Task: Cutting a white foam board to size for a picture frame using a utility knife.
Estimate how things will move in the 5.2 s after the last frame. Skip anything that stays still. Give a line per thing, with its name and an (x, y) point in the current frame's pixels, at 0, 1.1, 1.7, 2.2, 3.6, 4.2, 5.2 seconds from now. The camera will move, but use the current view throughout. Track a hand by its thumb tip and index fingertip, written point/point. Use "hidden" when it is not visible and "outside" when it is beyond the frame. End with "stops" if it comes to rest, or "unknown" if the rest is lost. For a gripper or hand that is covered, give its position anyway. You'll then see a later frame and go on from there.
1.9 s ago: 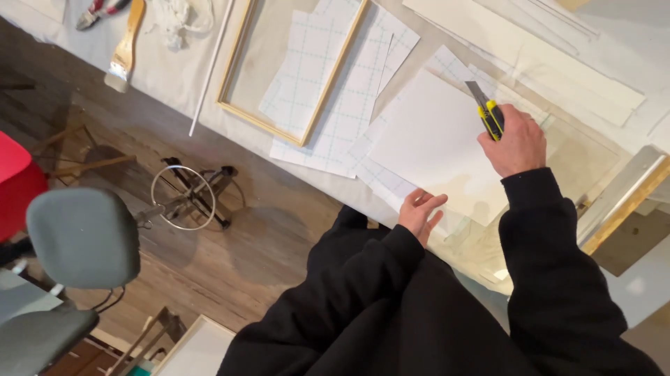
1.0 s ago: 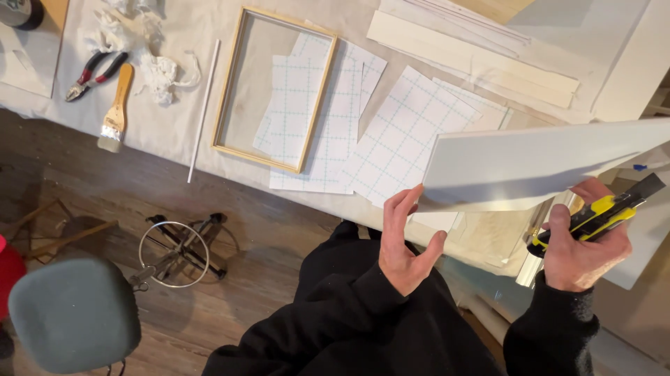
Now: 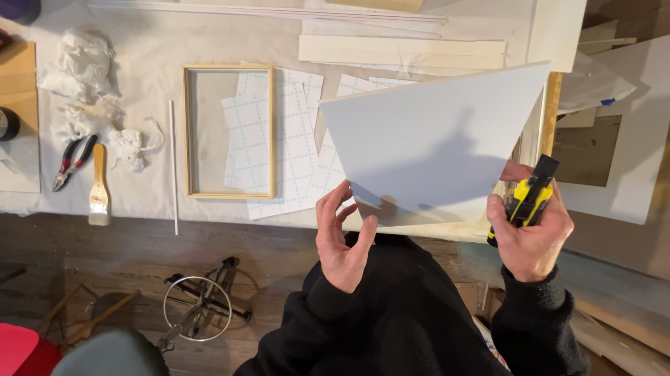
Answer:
yellow and black utility knife: (526, 198) (466, 171) (461, 161) (519, 192) (494, 143) (481, 109) (476, 111)
white foam board: (434, 151) (413, 144) (412, 139) stops
left hand: (373, 220)/(346, 180) (376, 168)/(364, 153) (376, 157)/(362, 144) (428, 185)/(429, 128) (441, 174)/(454, 102) stops
right hand: (495, 198)/(510, 175) (460, 181)/(469, 159) (455, 173)/(465, 150) (505, 198)/(509, 187) (483, 153)/(512, 126) (473, 119)/(489, 89) (470, 128)/(487, 91)

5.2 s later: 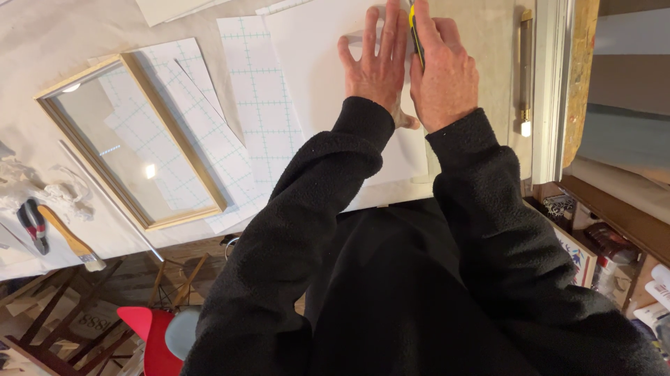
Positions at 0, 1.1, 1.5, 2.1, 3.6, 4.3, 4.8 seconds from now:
yellow and black utility knife: (417, 33) (416, 44) (417, 56) (420, 80) (432, 156) (437, 179) (440, 195)
left hand: (407, 126)/(396, 15) (405, 127)/(398, 17) (405, 127)/(397, 17) (407, 122)/(398, 17) (408, 121)/(395, 29) (413, 121)/(392, 33) unknown
right hand: (419, 60)/outside (418, 68)/(423, 7) (421, 81)/(428, 22) (423, 106)/(429, 51) (429, 175)/(438, 135) (435, 200)/(443, 161) (440, 216)/(447, 179)

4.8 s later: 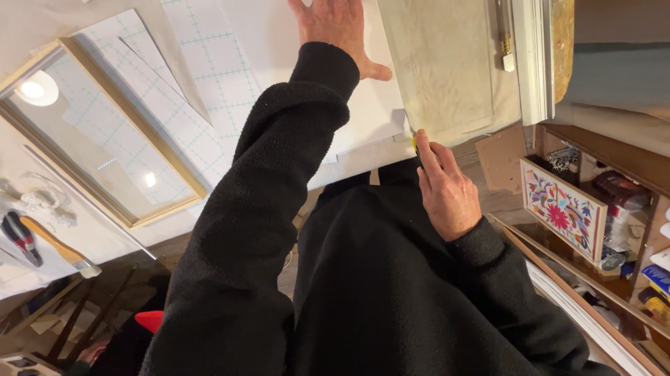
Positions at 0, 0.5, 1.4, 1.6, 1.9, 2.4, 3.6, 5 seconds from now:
yellow and black utility knife: (417, 149) (421, 165) outside outside outside outside (418, 151) (445, 176)
right hand: (419, 173)/(421, 131) (424, 188)/(426, 150) (382, 7)/outside outside outside outside (418, 171)/(422, 127) (435, 183)/(447, 143)

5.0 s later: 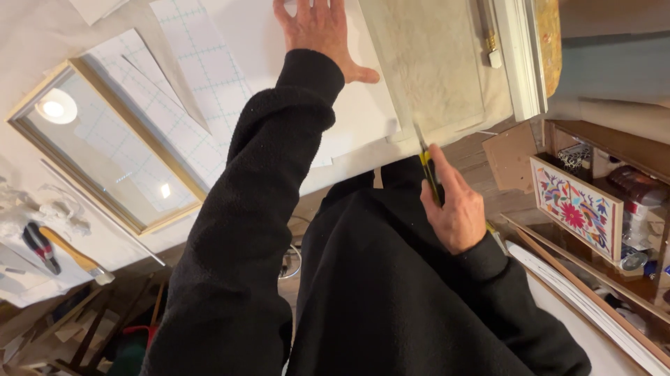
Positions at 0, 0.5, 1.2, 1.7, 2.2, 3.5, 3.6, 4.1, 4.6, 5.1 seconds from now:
yellow and black utility knife: (431, 175) (411, 150) (431, 138) (434, 81) (453, 93) (480, 76) (484, 75) (505, 66) (526, 82) (506, 88)
thin white foam board offcut strip: hidden hidden (393, 39) (397, 29) (397, 29) (397, 29) (397, 29) (411, 16) (440, 40) (431, 35)
left hand: (372, 81)/outside (369, 81)/outside (368, 80)/outside (365, 86)/outside (377, 118)/(360, 80) (438, 188)/(433, 179) (439, 189)/(433, 180) (439, 202)/(432, 193) (432, 201)/(424, 193) (429, 202)/(424, 193)
right hand: (423, 184)/(431, 143) (406, 162)/(414, 119) (423, 152)/(435, 107) (417, 98)/(439, 90) (431, 110)/(457, 110) (472, 95)/(491, 80) (472, 92)/(494, 80) (481, 94)/(510, 80) (503, 105)/(534, 91) (498, 103)/(523, 96)

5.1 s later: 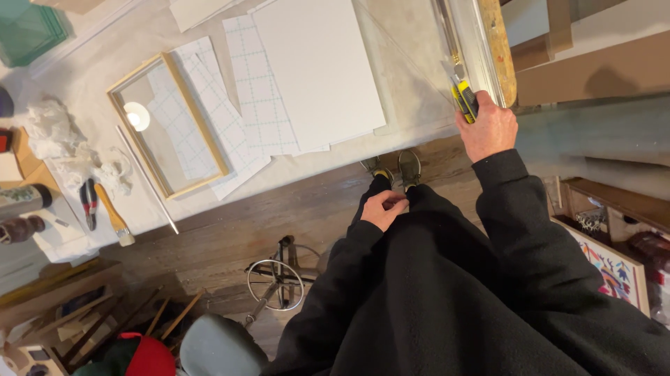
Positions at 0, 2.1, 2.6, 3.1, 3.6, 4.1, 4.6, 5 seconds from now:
yellow and black utility knife: (464, 99) (361, 246) (329, 76) outside outside (362, 52) (359, 116) (361, 107)
white foam board: (317, 68) (317, 68) (317, 68) (316, 55) (293, 55) (284, 59) (314, 23) (323, 26)
left hand: (405, 202)/(403, 197) (307, 246)/(308, 243) (317, 194)/(333, 180) (329, 138)/(336, 134) (320, 137)/(317, 135) (219, 104)/(182, 89) outside outside
right hand: (458, 111)/(476, 107) (362, 250)/(362, 247) (323, 101)/(322, 81) (291, 9)/outside outside (351, 80)/(348, 56) (340, 124)/(341, 106) (343, 116)/(345, 98)

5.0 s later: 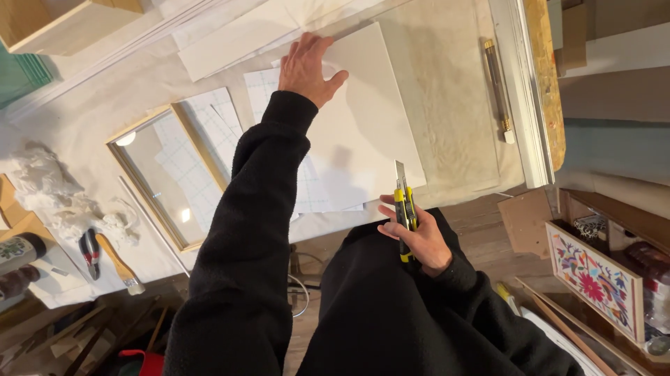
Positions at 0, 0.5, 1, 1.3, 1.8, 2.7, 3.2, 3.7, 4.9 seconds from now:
yellow and black utility knife: (404, 214) (394, 213) (423, 227) (445, 223) (441, 121) (394, 67) (393, 64) (392, 68) (396, 93)
left hand: (342, 76)/(329, 44) (343, 77)/(332, 35) (394, 152)/(374, 67) (404, 161)/(383, 78) (404, 164)/(382, 78) (404, 164)/(383, 77) (403, 162)/(382, 77) (400, 163)/(381, 78) (398, 167)/(381, 80)
right hand: (388, 226)/(385, 200) (378, 223)/(377, 196) (404, 239)/(402, 222) (425, 232)/(425, 217) (438, 141)/(453, 99) (397, 87)/(396, 41) (397, 87)/(396, 43) (396, 92)/(394, 47) (400, 115)/(399, 72)

